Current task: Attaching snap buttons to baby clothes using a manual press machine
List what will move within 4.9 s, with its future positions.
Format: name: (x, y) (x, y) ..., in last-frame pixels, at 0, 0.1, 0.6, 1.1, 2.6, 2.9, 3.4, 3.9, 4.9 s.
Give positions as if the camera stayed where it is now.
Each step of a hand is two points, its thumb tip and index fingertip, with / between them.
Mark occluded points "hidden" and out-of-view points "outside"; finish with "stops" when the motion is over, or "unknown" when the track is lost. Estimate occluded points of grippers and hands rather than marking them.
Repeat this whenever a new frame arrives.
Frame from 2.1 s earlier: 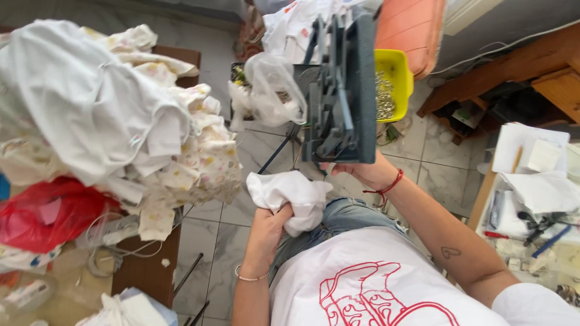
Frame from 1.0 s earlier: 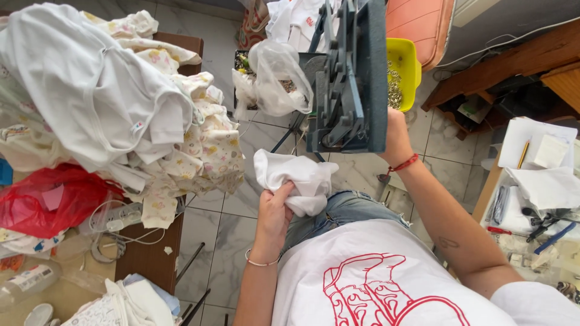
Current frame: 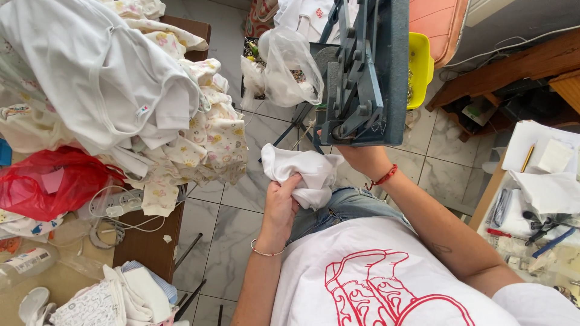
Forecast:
small white baby garment: (303, 173) (302, 174) (297, 175) (303, 171) (286, 143) (274, 141) (277, 148) (285, 148) (312, 156)
left hand: (299, 174)/(298, 165) (299, 175)/(298, 166) (297, 175)/(297, 166) (308, 185)/(302, 165) (313, 139)/(313, 141) (308, 137)/(309, 141) (307, 140)/(309, 142) (306, 142)/(308, 143) (329, 165)/(332, 164)
right hand: (325, 129)/(328, 122) (322, 132)/(326, 124) (328, 161)/(327, 152) (324, 179)/(321, 176) (337, 125)/(338, 125) (345, 126)/(345, 123) (359, 131)/(357, 122) (379, 147)/(377, 132) (350, 153)/(345, 154)

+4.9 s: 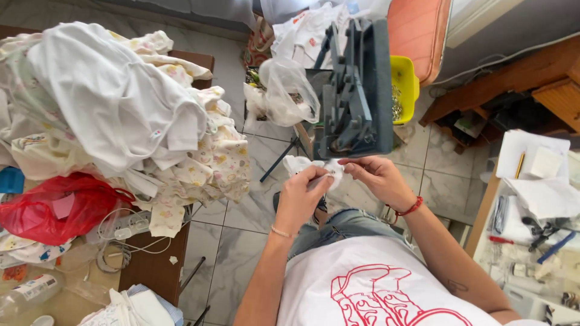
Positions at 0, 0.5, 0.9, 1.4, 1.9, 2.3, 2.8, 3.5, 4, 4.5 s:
small white baby garment: (314, 170) (345, 200) (346, 193) (424, 208) (518, 295) outside outside outside outside outside
white-handled metal pick: hidden hidden hidden outside (503, 317) outside outside outside outside outside
silver snap button piece: hidden (362, 195) (370, 200) (422, 222) (520, 312) outside outside outside outside outside
left hand: (330, 177)/(332, 177) (362, 203)/(362, 203) (370, 206)/(366, 208) (419, 228)/(416, 231) (519, 313)/(509, 315) outside outside outside outside outside
right hand: (348, 166)/(344, 167) (365, 193)/(359, 194) (371, 193)/(373, 198) (443, 216)/(441, 212) (479, 314)/(493, 316) outside outside outside outside outside

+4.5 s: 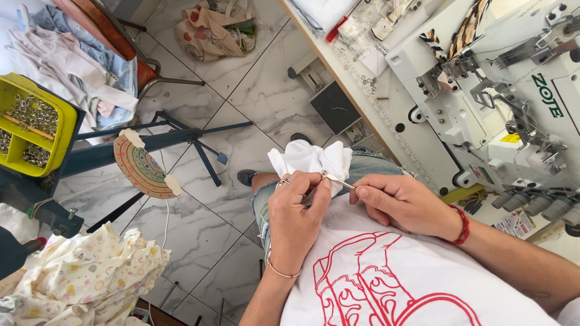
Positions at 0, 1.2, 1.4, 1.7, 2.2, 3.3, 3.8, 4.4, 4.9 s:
small white baby garment: (312, 163) (314, 162) (312, 162) (314, 160) (317, 158) (314, 154) (317, 146) stops
white-handled metal pick: (358, 190) (360, 189) (363, 192) (368, 189) (364, 186) (379, 151) (378, 143) (373, 146) (387, 142)
silver snap button piece: (324, 174) (324, 174) (322, 173) (324, 175) (326, 177) (339, 200) (346, 184) stops
left hand: (325, 182)/(326, 190) (326, 182)/(324, 192) (325, 181)/(323, 190) (326, 181)/(325, 190) (329, 183)/(327, 192) (332, 180)/(331, 186) (338, 181)/(334, 184) (341, 184)/(339, 180) (338, 182)/(338, 178)
right hand: (363, 188)/(349, 201) (357, 185)/(366, 210) (357, 182)/(356, 206) (360, 178)/(360, 203) (363, 185)/(355, 202) (371, 171)/(371, 176) (349, 168)/(344, 172) (355, 182)/(353, 180) (364, 169)/(360, 169)

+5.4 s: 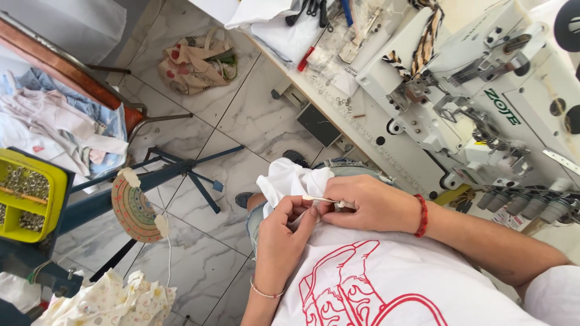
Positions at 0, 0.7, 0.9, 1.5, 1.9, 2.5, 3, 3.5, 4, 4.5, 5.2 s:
small white baby garment: (295, 184) (291, 190) (290, 189) (295, 191) (289, 196) (286, 200) (290, 198) (290, 196) stops
white-handled metal pick: (332, 202) (345, 109) (372, 115) (378, 130) (377, 145) stops
left hand: (313, 211)/(313, 204) (298, 208)/(301, 210) (293, 206)/(297, 210) (298, 202)/(304, 205) (299, 209)/(303, 211) (307, 222)/(307, 227) (312, 229)/(310, 230) (316, 225)/(314, 227) (315, 211)/(315, 216) (312, 208)/(313, 213) (313, 212)/(310, 214)
right hand: (324, 216)/(325, 216) (342, 111)/(342, 113) (366, 117)/(365, 115) (376, 141)/(377, 126) (315, 207)/(309, 198) (326, 225)/(320, 223) (324, 228)/(320, 222) (326, 219)/(321, 217) (323, 210)/(317, 212) (321, 205)/(316, 209) (318, 205)/(317, 208)

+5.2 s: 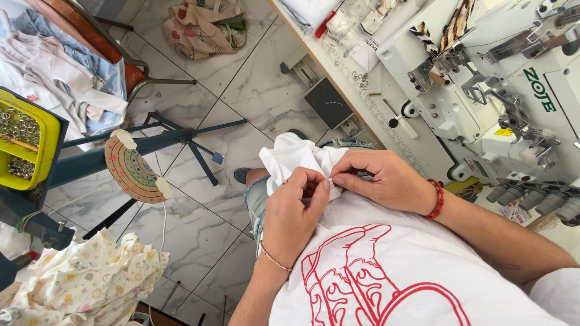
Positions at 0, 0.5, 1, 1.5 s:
left hand: (326, 183)/(323, 185) (326, 182)/(323, 181) (322, 182)/(320, 183) (310, 194)/(318, 191)
right hand: (333, 177)/(331, 180) (335, 182)/(334, 182) (330, 182)/(329, 183) (334, 189)/(330, 189)

